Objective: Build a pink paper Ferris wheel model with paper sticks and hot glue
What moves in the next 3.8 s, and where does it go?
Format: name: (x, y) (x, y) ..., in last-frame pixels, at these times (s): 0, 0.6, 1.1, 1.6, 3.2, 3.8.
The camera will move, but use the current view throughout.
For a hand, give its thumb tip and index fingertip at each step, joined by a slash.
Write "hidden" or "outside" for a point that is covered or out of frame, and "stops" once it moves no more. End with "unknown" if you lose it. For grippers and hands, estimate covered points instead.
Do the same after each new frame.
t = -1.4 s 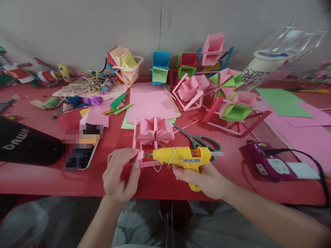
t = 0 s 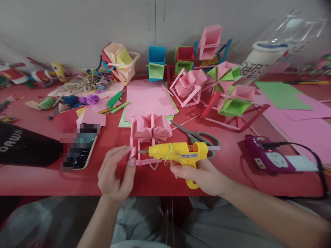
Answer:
small pink paper strip: (132, 152) (131, 152) (131, 151) (131, 152) (147, 155) (148, 155)
left hand: (131, 159)/(131, 149) (130, 158)/(128, 149) (131, 158)/(129, 149) (131, 158)/(130, 149) (140, 159)/(143, 153) (140, 159)/(144, 153)
right hand: (172, 170)/(175, 172) (169, 170)/(166, 169) (168, 169)/(165, 169) (171, 167)/(174, 169) (185, 168)/(180, 170) (186, 168)/(182, 172)

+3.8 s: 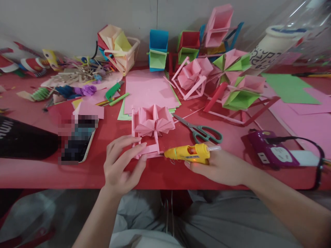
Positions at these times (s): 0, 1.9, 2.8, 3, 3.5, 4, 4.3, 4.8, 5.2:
yellow hot glue gun: (190, 153) (233, 122) stops
small pink paper strip: (149, 149) (151, 150) (155, 150) (156, 151) stops
left hand: (141, 153)/(145, 147) (142, 154)/(147, 148) (145, 154)/(153, 150) (146, 155)/(155, 150) (147, 156)/(154, 151) (148, 157)/(157, 151) stops
right hand: (189, 162)/(184, 166) (203, 150)/(199, 153) (156, 141)/(163, 151) (156, 140)/(162, 152) (156, 141)/(164, 152) (166, 138)/(172, 148) (172, 154)/(168, 151) (168, 163)/(168, 153) (165, 160)/(174, 149)

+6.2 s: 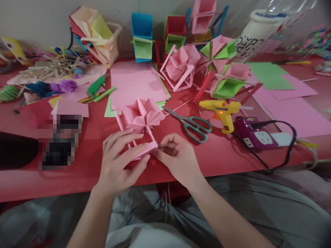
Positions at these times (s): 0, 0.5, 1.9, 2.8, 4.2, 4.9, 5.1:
pink paper Ferris wheel model: (140, 121) (141, 121) (146, 109) (151, 114) (151, 139) stops
left hand: (142, 153)/(148, 146) (141, 151)/(148, 146) (135, 149)/(130, 128) (104, 134)/(95, 122) (130, 142)/(133, 136) (130, 142)/(134, 136) (129, 141)/(131, 133)
right hand: (149, 152)/(163, 147) (158, 143)/(160, 140) (162, 136)/(168, 130) (183, 129)/(185, 120) (178, 138)/(175, 135) stops

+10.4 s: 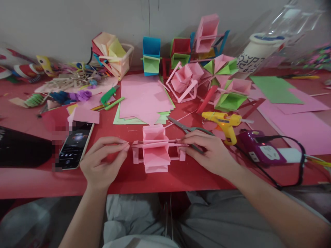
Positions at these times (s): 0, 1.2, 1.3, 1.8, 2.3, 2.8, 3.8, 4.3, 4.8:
left hand: (126, 147)/(127, 146) (130, 150)/(130, 152) (130, 150)/(130, 153) (131, 150)/(132, 152) (135, 149)/(136, 138) (132, 149)/(136, 145) (131, 150)/(134, 148) (131, 149)/(134, 148) (129, 148)/(130, 146)

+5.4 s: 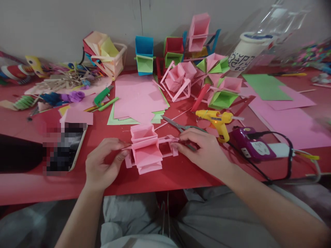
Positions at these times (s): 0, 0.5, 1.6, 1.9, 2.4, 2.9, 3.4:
right hand: (174, 143)/(180, 146) (175, 143)/(180, 146) (178, 146)/(175, 147) (176, 148)/(177, 146) (177, 150)/(177, 152) (175, 151)/(175, 151) (175, 150)/(175, 148)

